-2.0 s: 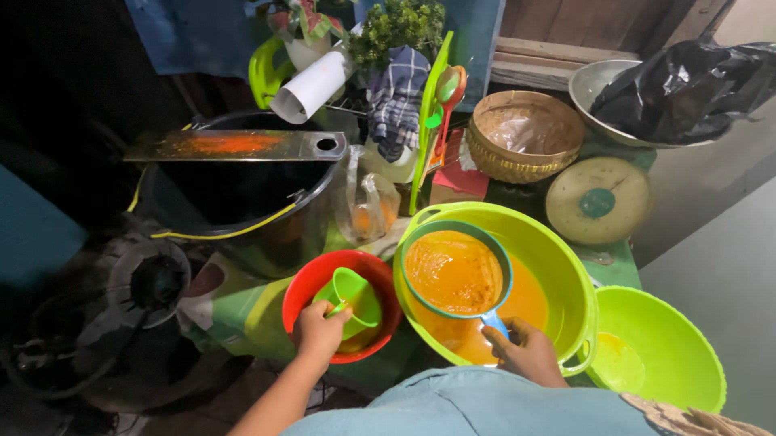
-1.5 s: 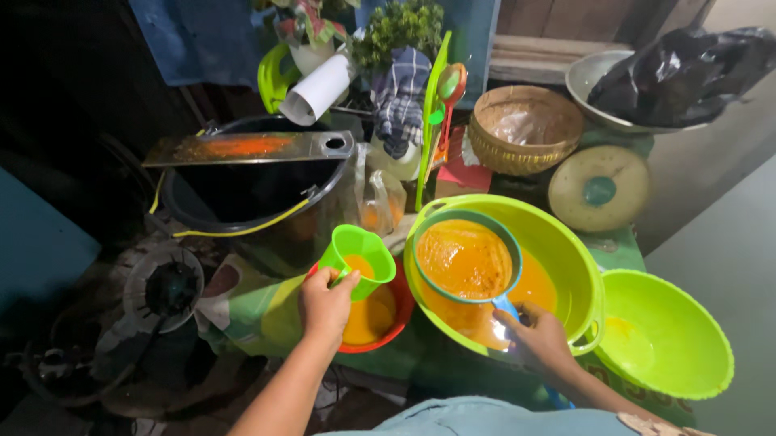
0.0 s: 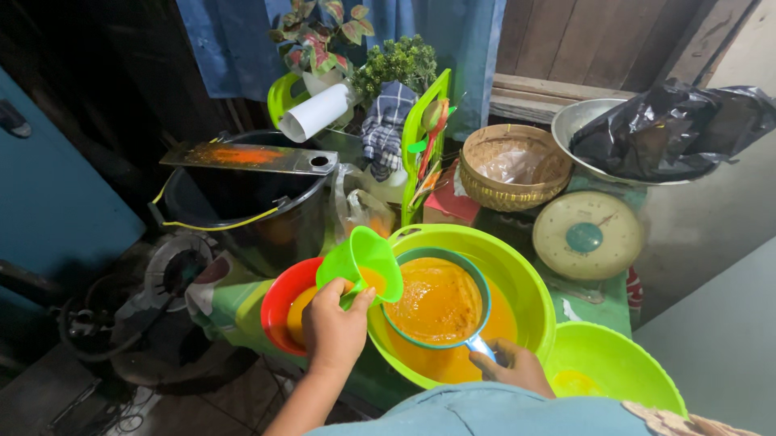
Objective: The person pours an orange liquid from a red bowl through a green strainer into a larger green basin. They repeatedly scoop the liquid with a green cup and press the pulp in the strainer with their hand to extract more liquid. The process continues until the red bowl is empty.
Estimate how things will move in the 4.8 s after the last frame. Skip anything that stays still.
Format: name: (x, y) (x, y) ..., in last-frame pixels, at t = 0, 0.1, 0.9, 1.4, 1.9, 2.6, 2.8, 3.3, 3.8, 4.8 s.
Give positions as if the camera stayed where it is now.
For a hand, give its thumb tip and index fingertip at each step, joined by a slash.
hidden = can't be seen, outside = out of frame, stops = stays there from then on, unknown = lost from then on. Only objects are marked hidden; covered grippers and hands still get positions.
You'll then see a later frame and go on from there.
green plastic measuring cup: (363, 266) (362, 266) (369, 267) (372, 267) (375, 264) (385, 263) (393, 264) (333, 269) (295, 306) (308, 305)
left hand: (372, 290)/(356, 293) (372, 292)/(356, 295) (385, 301)/(368, 298) (390, 303)/(373, 299) (392, 303)/(379, 296) (396, 313)/(392, 304) (398, 320)/(395, 311) (343, 295)/(328, 295) (306, 328)/(292, 321) (320, 333)/(311, 327)

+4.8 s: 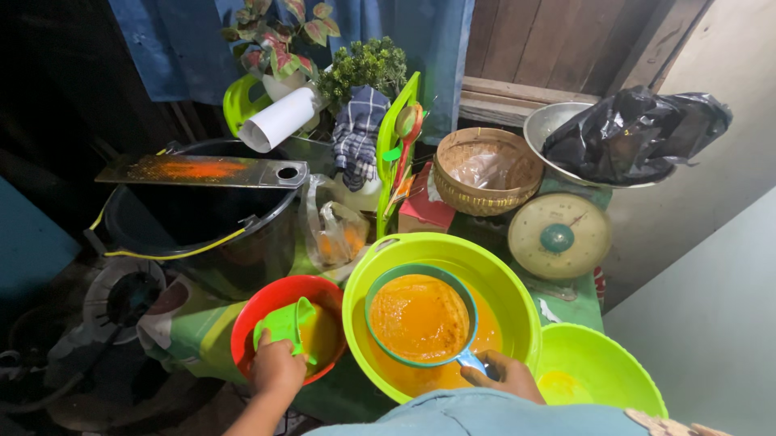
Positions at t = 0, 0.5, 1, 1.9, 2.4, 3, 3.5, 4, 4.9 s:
green plastic measuring cup: (287, 328) (301, 324) (326, 274) (364, 279) (365, 281) (367, 280) (373, 282) (380, 281) (322, 280)
left hand: (303, 357)/(292, 351) (302, 345)/(289, 353) (324, 307)/(307, 306) (370, 318)/(354, 305) (373, 323)/(358, 311) (374, 325)/(361, 309) (380, 328)/(368, 311) (385, 334)/(379, 317) (327, 313)/(307, 306)

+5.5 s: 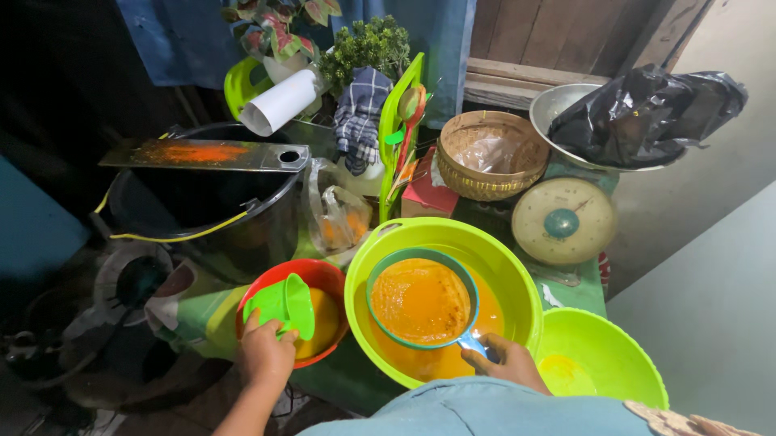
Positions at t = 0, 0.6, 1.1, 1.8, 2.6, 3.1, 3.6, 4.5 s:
green plastic measuring cup: (281, 308) (284, 307) (287, 307) (299, 275) (363, 256) (375, 262) (378, 265) (395, 261)
left hand: (294, 334)/(279, 324) (298, 340)/(287, 334) (301, 340)/(291, 332) (300, 304)/(283, 302) (367, 295)/(352, 285) (381, 307)/(369, 291) (383, 308)/(372, 293) (389, 316)/(385, 312)

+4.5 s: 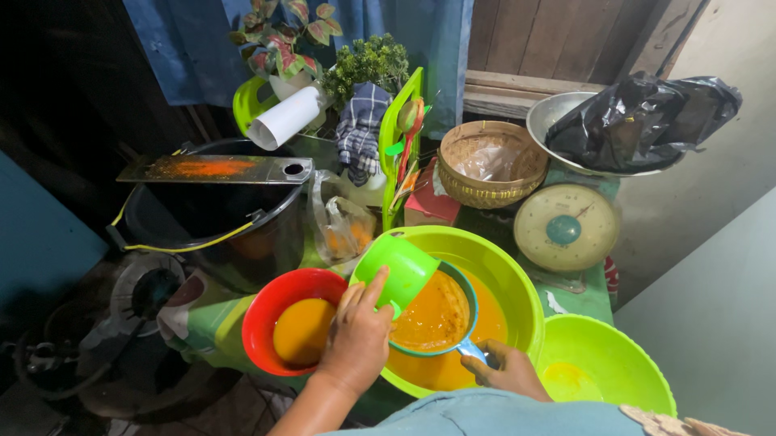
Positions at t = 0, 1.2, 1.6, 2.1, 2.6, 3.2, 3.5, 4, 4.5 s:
green plastic measuring cup: (394, 271) (279, 319) (284, 320) (286, 322) (309, 320) (317, 275) (341, 260) (358, 271) (365, 273)
left hand: (389, 326)/(384, 321) (290, 347)/(278, 339) (299, 351)/(289, 344) (298, 358)/(289, 357) (311, 347)/(296, 343) (314, 305)/(300, 304) (339, 298)/(325, 292) (364, 312)/(351, 296) (367, 319)/(362, 307)

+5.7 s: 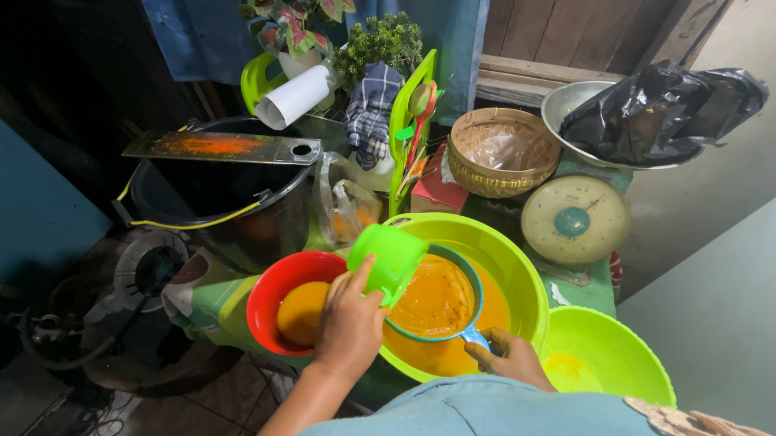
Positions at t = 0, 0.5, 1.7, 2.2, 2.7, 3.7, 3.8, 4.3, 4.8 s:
green plastic measuring cup: (387, 262) (287, 268) (295, 300) (316, 303) (334, 247) (375, 257) (376, 258) (387, 257) (345, 240)
left hand: (382, 314)/(380, 303) (296, 299)/(279, 293) (307, 337)/(297, 332) (315, 325)/(302, 325) (333, 279)/(316, 276) (378, 302)/(371, 287) (380, 303)/(373, 289) (384, 307)/(383, 298) (354, 283)/(344, 273)

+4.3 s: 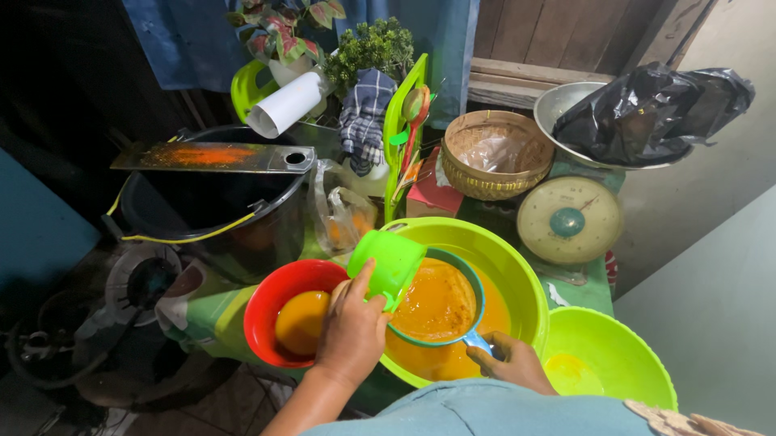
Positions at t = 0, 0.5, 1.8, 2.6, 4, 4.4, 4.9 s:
green plastic measuring cup: (387, 265) (343, 250) (299, 311) (318, 271) (391, 262) (377, 258) (371, 262)
left hand: (385, 317)/(383, 307) (354, 293)/(343, 283) (321, 337)/(310, 337) (324, 299)/(306, 295) (386, 316)/(382, 309) (380, 294)/(366, 283) (355, 278)/(357, 283)

